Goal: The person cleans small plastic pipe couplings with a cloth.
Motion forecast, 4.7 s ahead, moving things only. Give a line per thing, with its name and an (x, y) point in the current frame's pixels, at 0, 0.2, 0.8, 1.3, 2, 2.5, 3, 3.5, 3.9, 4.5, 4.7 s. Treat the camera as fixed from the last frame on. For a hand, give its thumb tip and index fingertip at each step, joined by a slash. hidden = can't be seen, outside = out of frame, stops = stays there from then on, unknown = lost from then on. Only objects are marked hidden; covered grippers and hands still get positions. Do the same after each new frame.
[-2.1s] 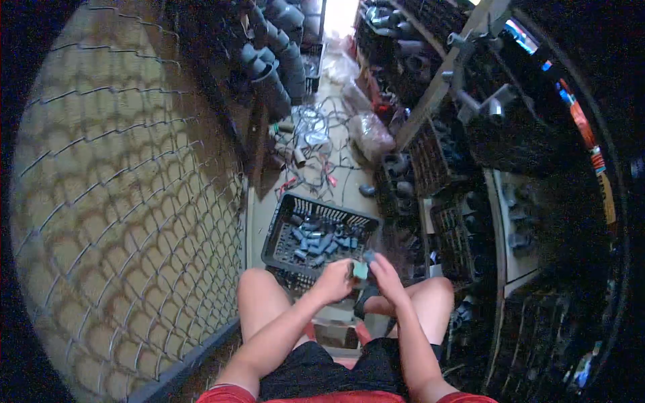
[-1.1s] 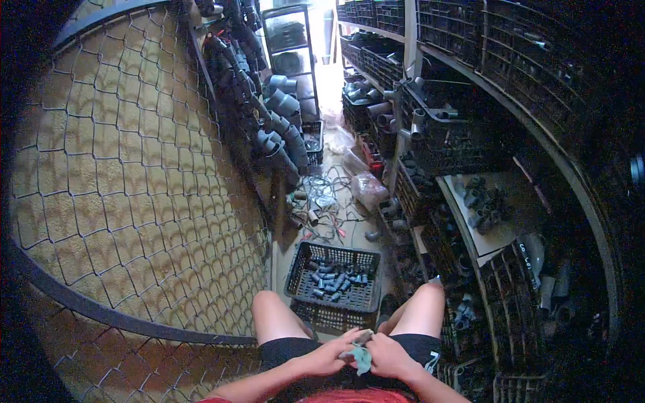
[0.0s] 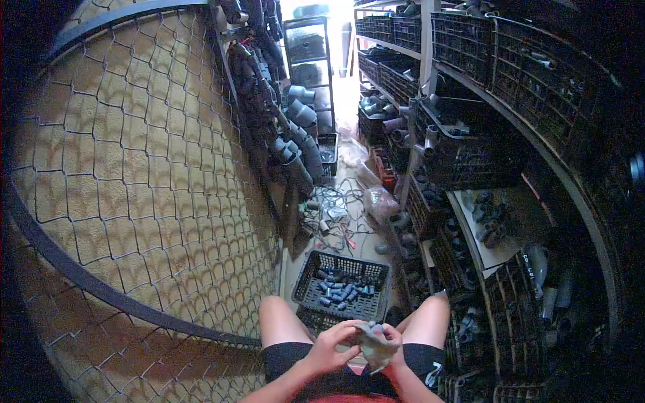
green cloth: (374, 346) (368, 354) (360, 361) (353, 352) (361, 365) (356, 335) (331, 301) (333, 303) stops
small gray pipe coupling: (378, 330) (374, 337) (368, 339) (364, 341) (367, 330) (369, 324) (482, 240) (494, 238) (489, 239) hidden hidden
left hand: (358, 345)/(360, 330) (356, 348)/(361, 335) (350, 351)/(355, 343) (354, 352)/(350, 347) (357, 361)/(365, 347) (358, 328)/(354, 325) (327, 309)/(328, 306) (329, 309)/(330, 305) stops
right hand: (377, 330)/(372, 330) (369, 342)/(363, 341) (364, 333)/(362, 333) (369, 332)/(364, 335) (362, 339)/(365, 346) (377, 313)/(374, 320) (479, 244)/(487, 235) (489, 242)/(500, 234) (481, 244)/(493, 237) (476, 221)/(505, 216) (477, 219)/(504, 213)

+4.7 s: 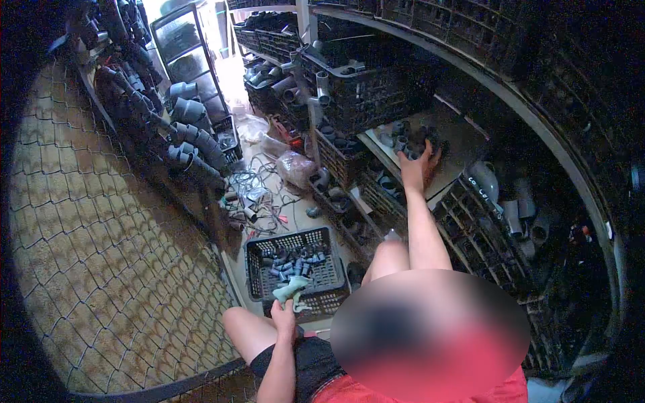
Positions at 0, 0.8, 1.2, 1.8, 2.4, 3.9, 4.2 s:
green cloth: (290, 291) (241, 263) (232, 249) (239, 247) (261, 249) (343, 340) (339, 336)
left hand: (292, 300)/(288, 295) (244, 274)/(236, 268) (233, 252)/(232, 251) (233, 249)/(241, 249) (258, 258)/(257, 248) (356, 347)/(354, 348) (348, 347)/(347, 340)
right hand: (400, 153)/(429, 139) (369, 175)/(393, 160) (311, 259)/(310, 256) (292, 289)/(295, 286) (292, 263)/(292, 260) (347, 322)/(340, 324) (337, 315)/(333, 315)

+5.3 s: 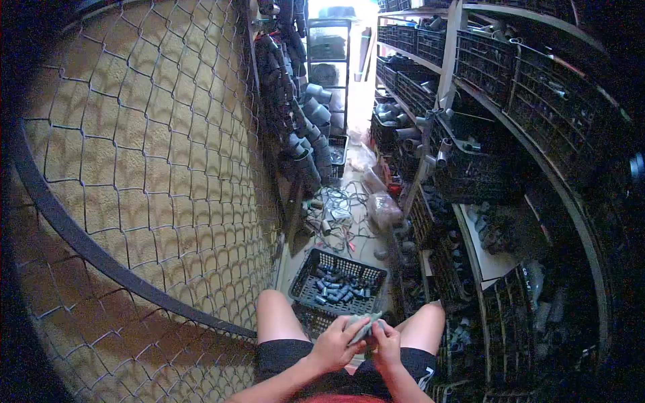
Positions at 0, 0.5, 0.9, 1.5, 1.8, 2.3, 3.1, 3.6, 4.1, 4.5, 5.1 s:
green cloth: (361, 327) (352, 320) (351, 323) (345, 343) (343, 338) (340, 336) (316, 246) (318, 255) (338, 255) (359, 302) (363, 335)
small gray pipe coupling: hidden (368, 324) (371, 323) (442, 267) (485, 254) (493, 249) hidden hidden hidden hidden hidden
small gray pipe coupling: hidden hidden hidden hidden hidden hidden hidden hidden (349, 283) (372, 304) (373, 324)
left hand: (363, 341)/(366, 316) (357, 325)/(350, 315) (357, 326)/(351, 315) (344, 327)/(342, 331) (344, 323)/(341, 327) (342, 320)/(338, 326) (311, 245)/(310, 243) (316, 254)/(315, 252) (332, 255)/(334, 255) (359, 311)/(363, 297) (355, 343)/(366, 325)
right hand: (376, 324)/(371, 324) (362, 331)/(364, 324) (370, 324)/(364, 324) (438, 274)/(456, 267) (479, 253)/(490, 249) (486, 249)/(503, 245) (368, 283)/(369, 281) (355, 288)/(355, 289) (349, 284)/(351, 280) (375, 302)/(373, 297) (382, 319)/(374, 318)

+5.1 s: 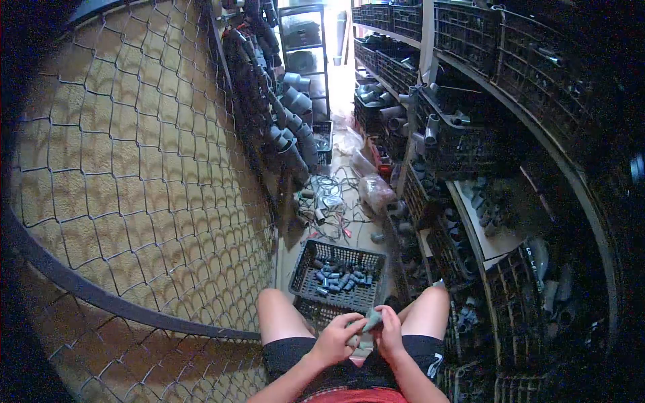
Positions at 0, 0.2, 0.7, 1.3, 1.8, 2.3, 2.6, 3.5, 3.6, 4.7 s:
green cloth: (365, 330) (362, 340) (362, 344) (360, 357) (357, 346) (359, 319) (357, 325) (357, 318) (356, 321) (364, 317)
small gray pipe coupling: (375, 316) (372, 328) (372, 328) (375, 338) (368, 329) (370, 326) (365, 330) (364, 324) (363, 324) (386, 303)
left hand: (358, 339)/(366, 320) (364, 344)/(371, 329) (367, 340)/(368, 329) (368, 341)/(379, 347) (364, 342)/(364, 334) (350, 330)/(359, 314) (357, 339)/(362, 323) (355, 331)/(358, 316) (355, 330)/(357, 317) (352, 323)/(358, 310)
right hand: (383, 311)/(375, 310) (381, 315)/(374, 318) (380, 318)/(372, 318) (385, 322)/(377, 320) (376, 314)/(369, 312) (375, 309)/(369, 301) (370, 310)/(369, 300) (371, 305)/(369, 307) (369, 307)/(368, 314) (382, 305)/(381, 301)

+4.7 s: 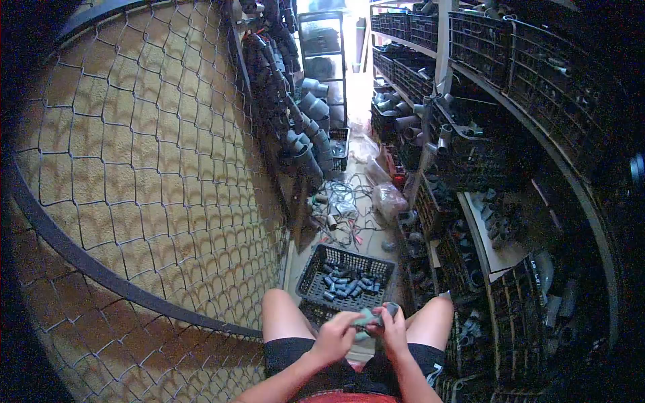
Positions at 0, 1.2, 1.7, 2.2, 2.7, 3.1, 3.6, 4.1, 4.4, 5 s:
green cloth: (366, 320) (342, 366) (375, 381) (373, 358) (346, 318) (339, 317) (340, 314) (302, 255) (313, 243) (320, 251)
small gray pipe coupling: (389, 309) hidden hidden hidden (483, 241) (499, 243) (501, 241) hidden hidden hidden
left hand: (353, 326)/(360, 313) (360, 360)/(363, 367) (361, 385)/(377, 381) (360, 360)/(384, 357) (342, 329)/(351, 313) (343, 322)/(347, 313) (341, 317)/(345, 308) (303, 251)/(303, 248) (313, 239)/(314, 240) (320, 251)/(319, 250)
right hand: (385, 310)/(384, 307) (362, 363)/(366, 352) (388, 385)/(383, 389) (393, 346)/(392, 341) (484, 241)/(491, 239) (495, 236)/(500, 239) (496, 237)/(509, 235) (406, 251)/(409, 247) (372, 284)/(374, 283) (359, 279)/(363, 279)

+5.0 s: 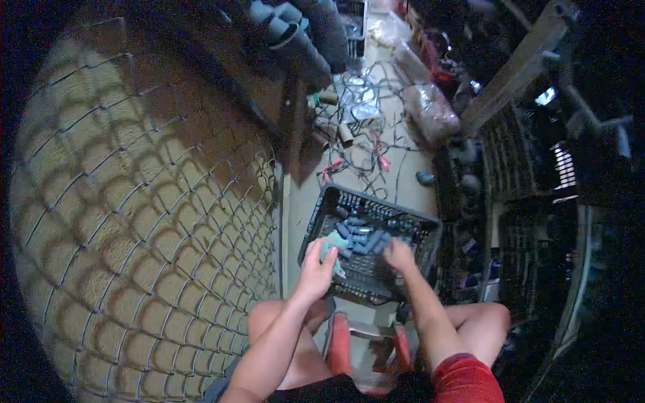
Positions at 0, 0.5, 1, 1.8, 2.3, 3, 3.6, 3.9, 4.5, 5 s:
green cloth: (334, 247) (397, 345) outside outside outside outside outside outside (357, 402) (356, 392)
small gray pipe coupling: hidden (410, 339) outside outside outside outside outside outside (590, 337) (592, 337)
left hand: (334, 250)/(331, 241) (401, 363)/(401, 346) outside outside outside outside outside outside (357, 389)/(355, 395) (352, 374)/(355, 381)
right hand: (388, 248)/(393, 246) (417, 344)/(408, 331) outside outside outside outside outside outside (587, 332)/(596, 335) (587, 331)/(599, 342)

